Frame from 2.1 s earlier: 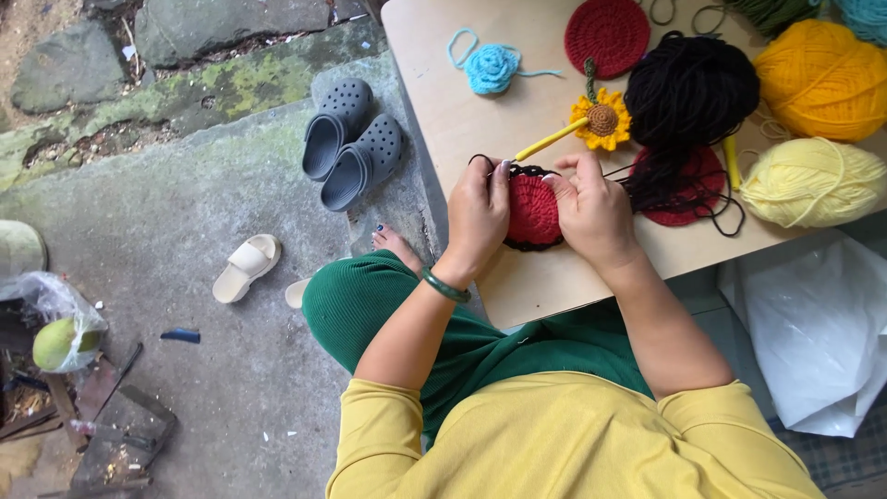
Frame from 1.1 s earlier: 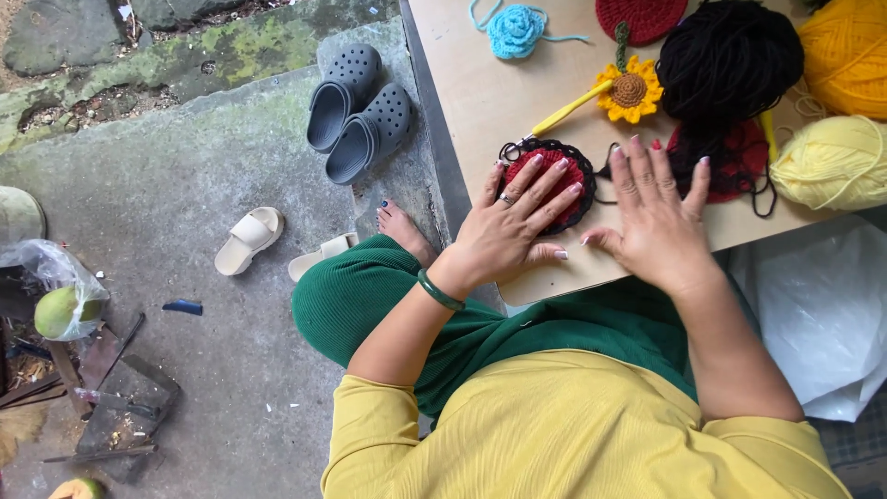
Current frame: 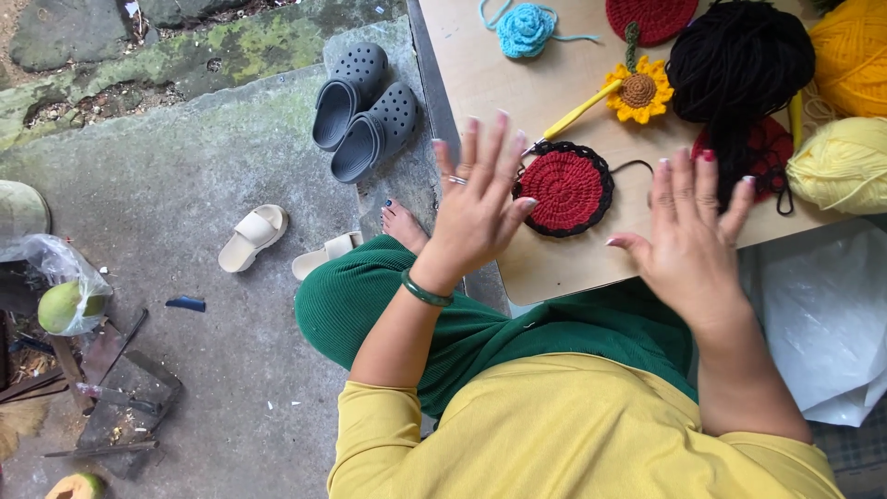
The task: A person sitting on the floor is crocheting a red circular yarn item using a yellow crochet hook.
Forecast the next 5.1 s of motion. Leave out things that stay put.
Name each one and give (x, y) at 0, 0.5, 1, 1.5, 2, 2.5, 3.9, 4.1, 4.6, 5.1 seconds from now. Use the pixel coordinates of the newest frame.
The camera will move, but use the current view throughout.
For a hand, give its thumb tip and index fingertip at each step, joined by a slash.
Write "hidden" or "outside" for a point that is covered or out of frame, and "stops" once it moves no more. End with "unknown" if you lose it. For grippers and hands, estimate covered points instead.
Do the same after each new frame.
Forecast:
loose tangle of black yarn: (732, 158) (717, 178) (742, 168) (765, 171) (740, 181) stops
left hand: (537, 199)/(522, 138) (595, 257)/(595, 171) (610, 261)/(616, 170) (608, 276)/(635, 206) (532, 186)/(540, 146) (533, 202)/(542, 150) (505, 130)/(489, 89) (473, 127)/(471, 96) (484, 130)/(481, 101) (540, 170)/(520, 107)
right hand: (608, 242)/(663, 160) (582, 302)/(584, 223) (618, 233)/(659, 153) (630, 227)/(701, 154) (554, 303)/(554, 227) (576, 302)/(568, 238) (620, 209)/(666, 156) (596, 200)/(601, 173) (515, 225)/(511, 163) (540, 243)/(587, 150)

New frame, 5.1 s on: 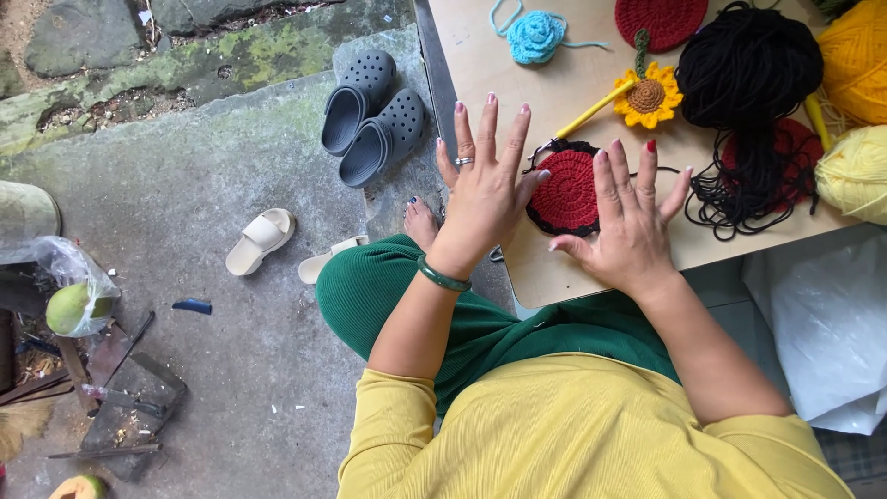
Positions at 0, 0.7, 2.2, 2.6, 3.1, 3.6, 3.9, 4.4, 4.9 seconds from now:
left hand: (547, 174)/(528, 112) (537, 191)/(517, 111) (443, 165)/(344, 126) (396, 408)/(422, 487) (476, 488)/(496, 483) (463, 410)/(474, 424) (495, 452)/(504, 478) (523, 474)/outside (598, 133)/(617, 121)
right hand: (547, 246)/(594, 155) (579, 254)/(635, 175) (684, 344)/(681, 357) (613, 331)/(598, 356) (588, 323)/(599, 339) (587, 318)/(608, 331) (589, 321)/(610, 330) (592, 324)/(609, 335) (614, 324)/(600, 339)

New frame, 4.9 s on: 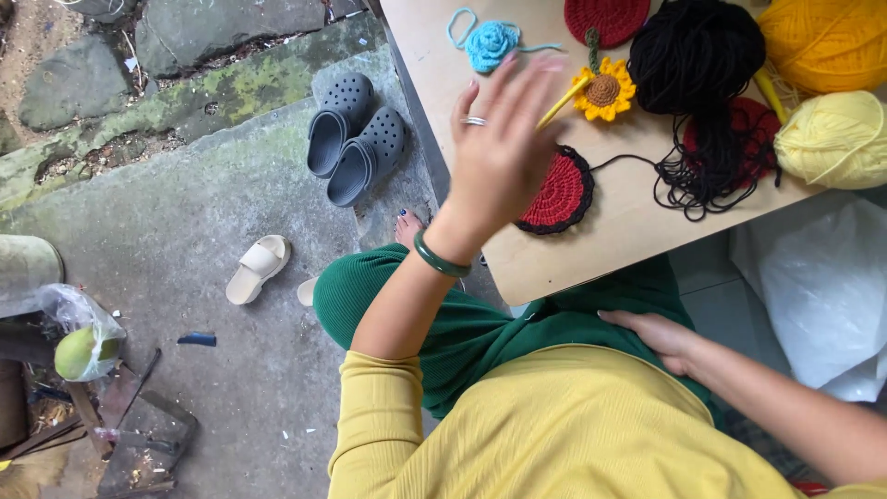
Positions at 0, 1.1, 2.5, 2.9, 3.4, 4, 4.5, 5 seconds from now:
red crochet circle with black edging: (550, 190) (519, 165) (573, 170) (574, 173) (579, 172) (602, 193) (592, 174) (579, 173)
yellow crochet hook: (560, 105) (559, 100) (649, 153) (639, 138) (663, 125) (688, 140) (679, 144) (671, 163)
left hand: (552, 128)/(568, 115) (527, 120)/(514, 117) (589, 151)/(592, 122) (583, 134)/(583, 134) (530, 100)/(592, 115) (566, 149)/(580, 154) (600, 170)/(611, 111) (592, 158)/(597, 94)
right hand: (601, 313)/(591, 329) (605, 260)/(599, 213) (616, 146)/(628, 141) (603, 134)/(615, 126) (650, 124)/(653, 119) (664, 142)/(672, 138) (651, 145)/(667, 138) (640, 147)/(647, 142)

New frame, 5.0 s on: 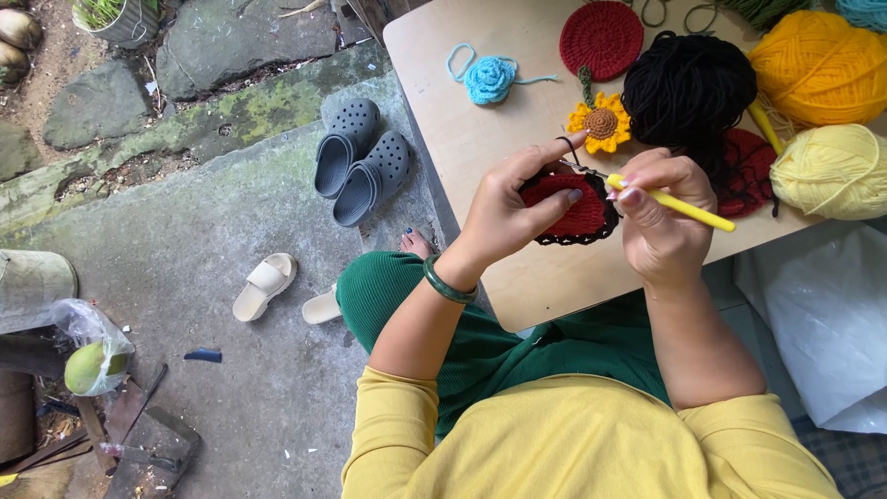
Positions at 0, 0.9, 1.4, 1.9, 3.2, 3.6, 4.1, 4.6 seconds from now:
red crochet circle with black edging: (570, 207) (572, 219) (575, 218) (573, 218) (576, 222) stops
yellow crochet hook: (660, 198) (655, 182) (659, 179) stops
right hand: (627, 185)/(634, 180) (620, 175)/(622, 169) (624, 174)/(624, 167) (624, 174)/(624, 165) (636, 178)/(630, 169) stops

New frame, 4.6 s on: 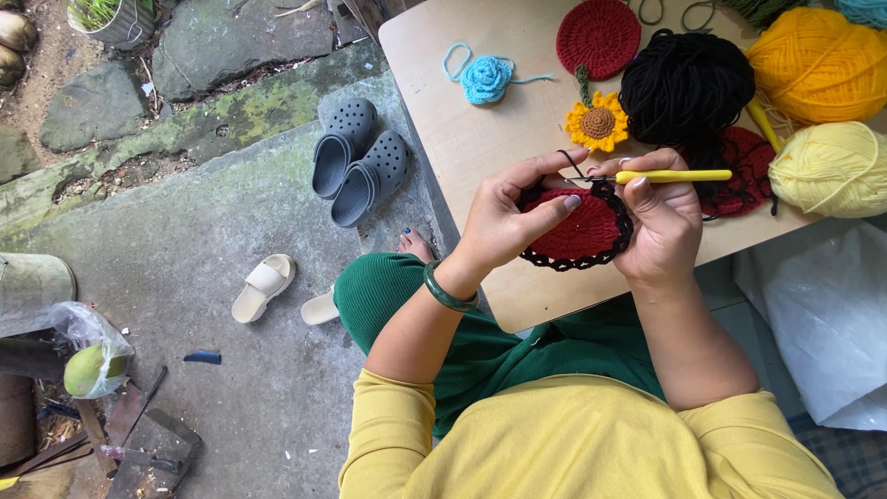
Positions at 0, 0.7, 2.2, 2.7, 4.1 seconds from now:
yellow crochet hook: (657, 176) (664, 175) (660, 225) (650, 225) (696, 185)
left hand: (578, 200)/(583, 148) (574, 201)/(577, 150) (568, 195)/(572, 147) (576, 194)/(570, 144) (568, 202)/(576, 172)
right hand: (639, 178)/(633, 169) (648, 178)/(641, 170) (606, 207)/(611, 203) (599, 204)/(604, 197) (656, 185)/(654, 178)

